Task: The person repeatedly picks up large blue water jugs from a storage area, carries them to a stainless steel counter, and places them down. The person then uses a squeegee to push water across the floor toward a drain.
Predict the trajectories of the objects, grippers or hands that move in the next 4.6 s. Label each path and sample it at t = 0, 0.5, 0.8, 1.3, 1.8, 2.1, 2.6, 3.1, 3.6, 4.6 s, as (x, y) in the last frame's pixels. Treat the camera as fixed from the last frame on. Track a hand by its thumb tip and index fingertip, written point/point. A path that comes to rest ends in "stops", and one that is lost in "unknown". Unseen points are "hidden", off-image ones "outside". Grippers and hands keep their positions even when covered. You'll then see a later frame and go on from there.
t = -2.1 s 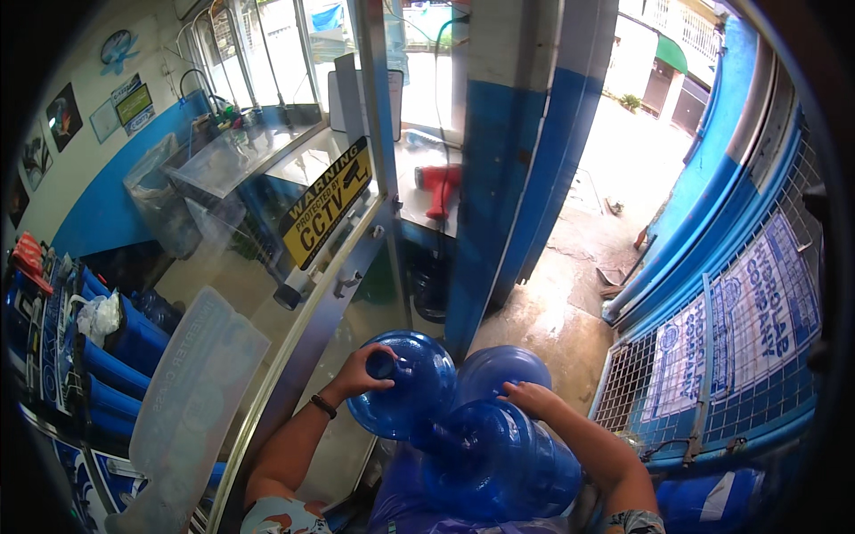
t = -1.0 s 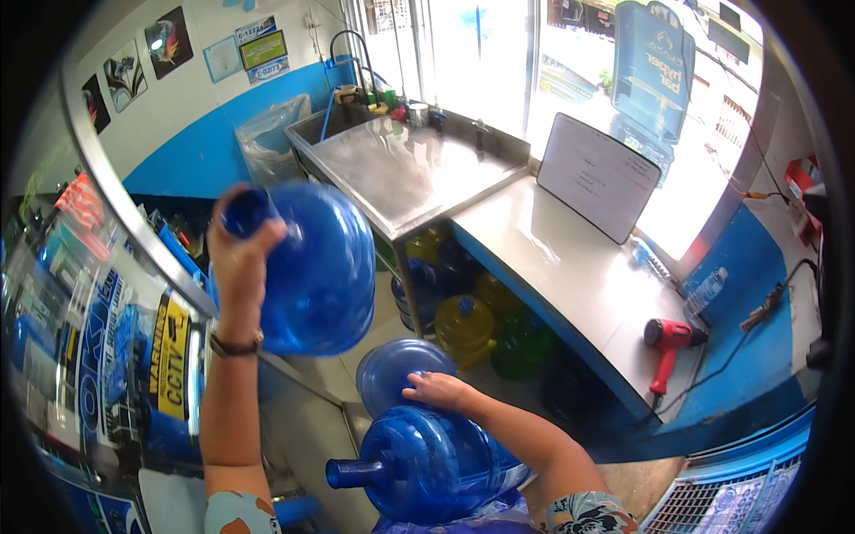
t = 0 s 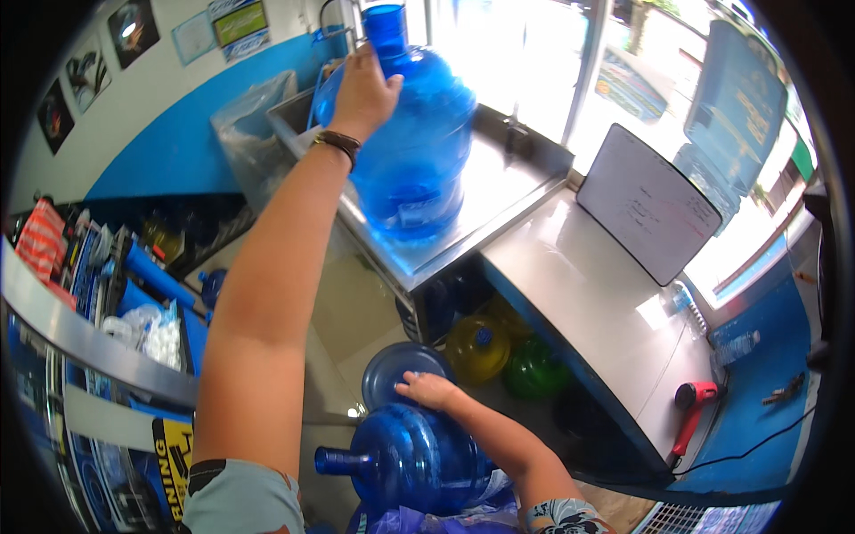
blue water jug: (412, 144) (396, 131) (396, 131) (396, 131) (396, 131) (396, 131) (396, 131) (396, 131) hidden hidden
pale frosted blue water jug: (406, 375) (381, 374) (322, 345) (351, 109) (553, 158) (516, 105) (495, 109) (539, 88) hidden hidden
blue water jug: (421, 459) (404, 454) (377, 454) (303, 375) (250, 227) (294, 107) (321, 76) (418, 30) hidden hidden
left hand: (403, 80)/(373, 46) (344, 474)/(348, 451) (342, 466)/(339, 443) (276, 338)/(276, 326) (156, 210)/(156, 208) (249, 54)/(245, 56) (325, 31)/(317, 24) (360, 98)/(355, 80) (646, 488)/(650, 495) unknown
right hand: (412, 393)/(403, 389) (399, 395)/(380, 386) (329, 345)/(311, 322) unknown

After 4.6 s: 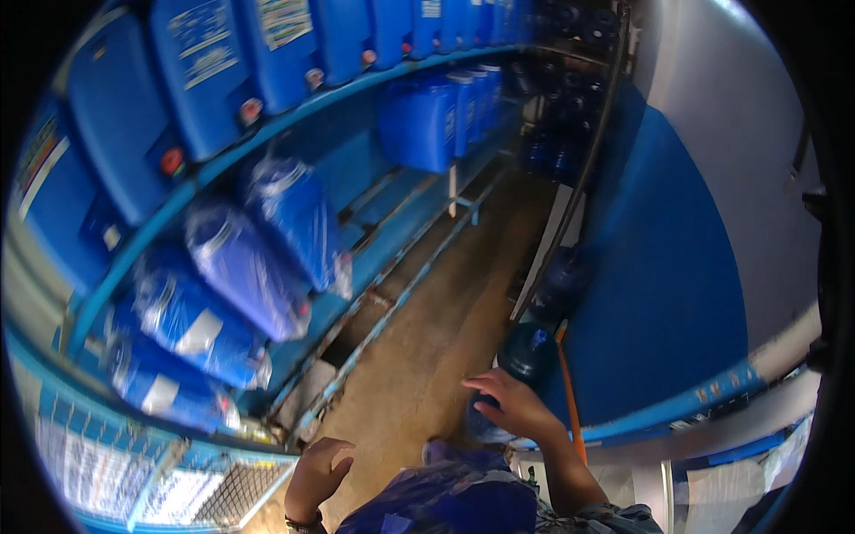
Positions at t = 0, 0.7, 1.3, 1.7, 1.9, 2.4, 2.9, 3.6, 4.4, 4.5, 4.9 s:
blue water jug: hidden (535, 158) (535, 158) (535, 158) (535, 158) (535, 158) (534, 158) (524, 168) (579, 176) (579, 177) (584, 154)
blue water jug: hidden (562, 166) (562, 166) (562, 166) (562, 166) (562, 166) (564, 166) (563, 176) (591, 210) (592, 214) (602, 217)
left hand: (353, 459)/(353, 444) (453, 196)/(458, 197) (519, 138)/(521, 139) (535, 124)/(536, 125) (545, 124)/(545, 125) (542, 127)/(542, 127) (541, 143)/(542, 135) (533, 150)/(533, 149) (583, 144)/(589, 147) (585, 144)/(590, 148) (600, 126)/(607, 130)
right hand: (477, 406)/(466, 380) (516, 225)/(524, 217) (545, 145)/(545, 141) (557, 132)/(557, 129) (566, 135)/(566, 134) (571, 137)/(572, 135) (568, 150)/(570, 145) (570, 155)/(573, 156) (599, 180)/(604, 185) stops

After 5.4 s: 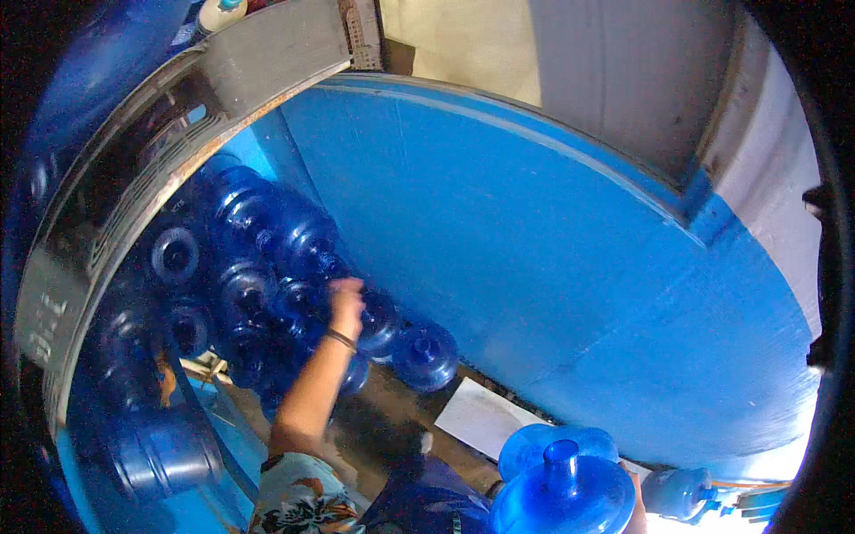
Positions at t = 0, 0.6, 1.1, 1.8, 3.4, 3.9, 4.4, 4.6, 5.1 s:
blue water jug: (561, 497) (508, 500) (518, 516) outside hidden hidden hidden hidden hidden
blue water jug: (554, 445) (550, 422) (582, 445) (649, 505) hidden hidden hidden hidden hidden
blue water jug: (302, 240) (285, 228) (379, 305) (608, 447) (733, 532) hidden hidden hidden hidden
left hand: (359, 286)/(360, 282) (273, 241)/(266, 223) (378, 320)/(383, 326) (604, 459)/(593, 462) unknown
right hand: (605, 474)/(610, 467) (572, 453)/(589, 442) (605, 480)/(611, 474) (668, 518)/(667, 514) unknown

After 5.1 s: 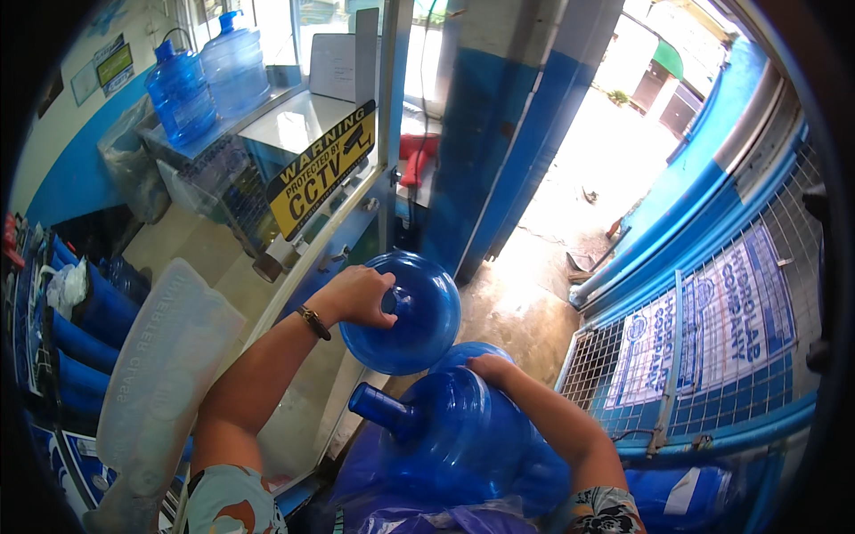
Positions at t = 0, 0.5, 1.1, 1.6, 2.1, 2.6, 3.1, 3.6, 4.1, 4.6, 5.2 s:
blue water jug: (474, 447) (471, 402) (466, 310) (365, 253) (295, 251) (235, 230) (177, 204) (143, 188) (128, 192) (122, 207) (116, 209)
blue water jug: (470, 360) (432, 338) (407, 249) (312, 210) (253, 209) (191, 203) (145, 187) (119, 181) (106, 193) (105, 206) (109, 205)
blue water jug: (401, 312) (389, 291) (368, 237) (279, 181) (197, 186) (131, 177) (88, 156) (66, 177) (70, 205) (75, 221) (73, 221)
glass door with CCTV sticker: (254, 314) (248, 332) (309, 310) (221, 177) (370, 226) stops
left hand: (391, 319)/(379, 292) (376, 286)/(362, 263) (350, 230)/(322, 227) (247, 175)/(227, 180) (163, 170)/(146, 180) (110, 164)/(96, 175) (65, 152)/(56, 161) (57, 178)/(51, 186) (72, 222)/(67, 225) (80, 238)/(75, 242) (71, 226)/(76, 233)
right hand: (460, 371)/(468, 373) (443, 341)/(438, 341) (434, 259)/(421, 254) (327, 206)/(319, 211) (254, 206)/(249, 212) (191, 196)/(187, 201) (143, 181)/(140, 188) (118, 170)/(116, 175) (102, 185)/(100, 190) (101, 199)/(99, 203) (105, 201)/(107, 203)

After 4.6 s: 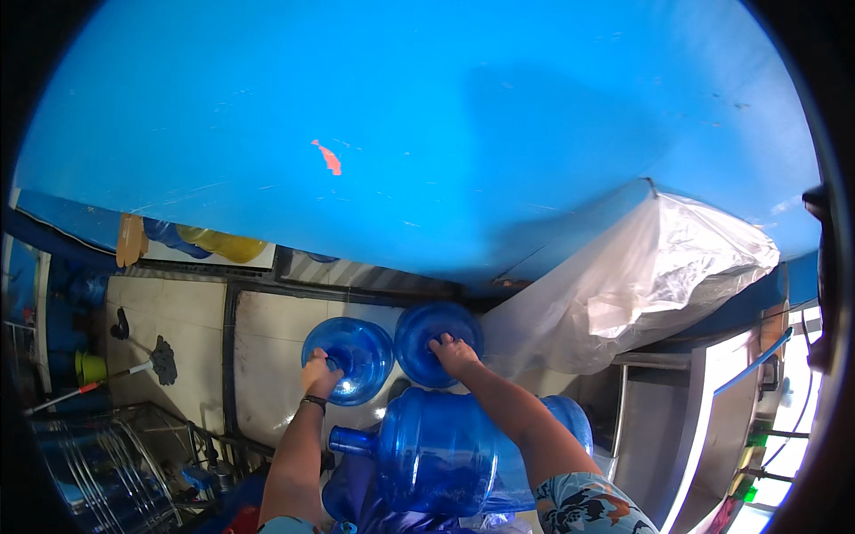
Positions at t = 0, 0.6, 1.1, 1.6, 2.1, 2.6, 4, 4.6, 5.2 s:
blue water jug: (461, 451) (449, 453) (563, 452) hidden (781, 299) (814, 345) hidden hidden hidden
left hand: (339, 372)/(324, 355) (327, 410)/(335, 392) (563, 412)/(576, 333) unknown
right hand: (442, 356)/(432, 345) (445, 372)/(447, 373) (655, 380)/(640, 376) outside (687, 506)/(688, 496) (686, 501)/(689, 492) unknown

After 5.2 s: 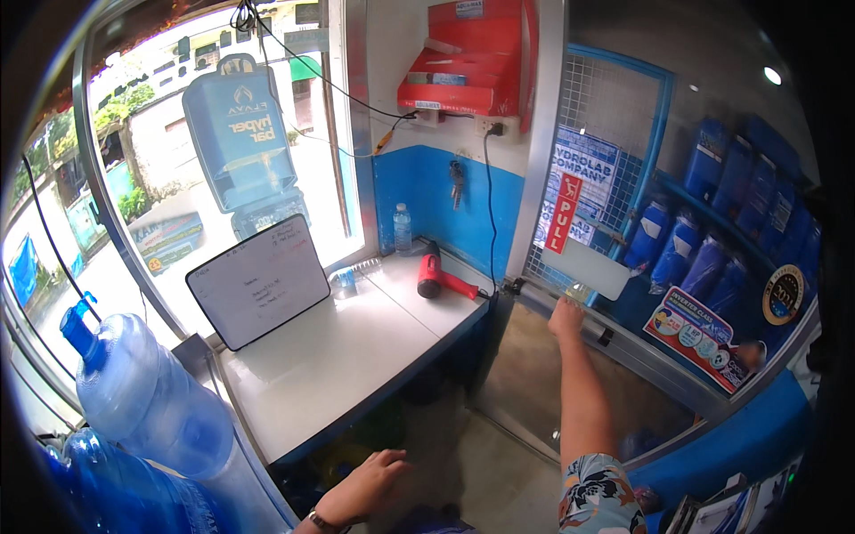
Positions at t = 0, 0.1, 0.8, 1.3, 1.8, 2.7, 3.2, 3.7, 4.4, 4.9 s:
glass door with CCTV sticker: (628, 327) (627, 339) outside (699, 496) stops
orange-handled squeegee: hidden hidden (697, 411) (697, 411) (697, 411) (697, 411) (697, 411) (697, 411) (760, 437) (811, 367)
left hand: (407, 488)/(414, 464) (424, 469)/(434, 438) outside outside (537, 404)/(542, 402) (690, 376)/(691, 384) (715, 380)/(727, 399) (735, 349)/(742, 363) (757, 387)/(761, 398) (782, 409)/(793, 407)
right hand: (557, 312)/(560, 304) (553, 323)/(556, 315) outside (490, 526)/(490, 519) (598, 427)/(600, 417) (709, 395)/(716, 393) (733, 393)/(738, 392) (713, 420)/(725, 443) (760, 449)/(769, 450) unknown

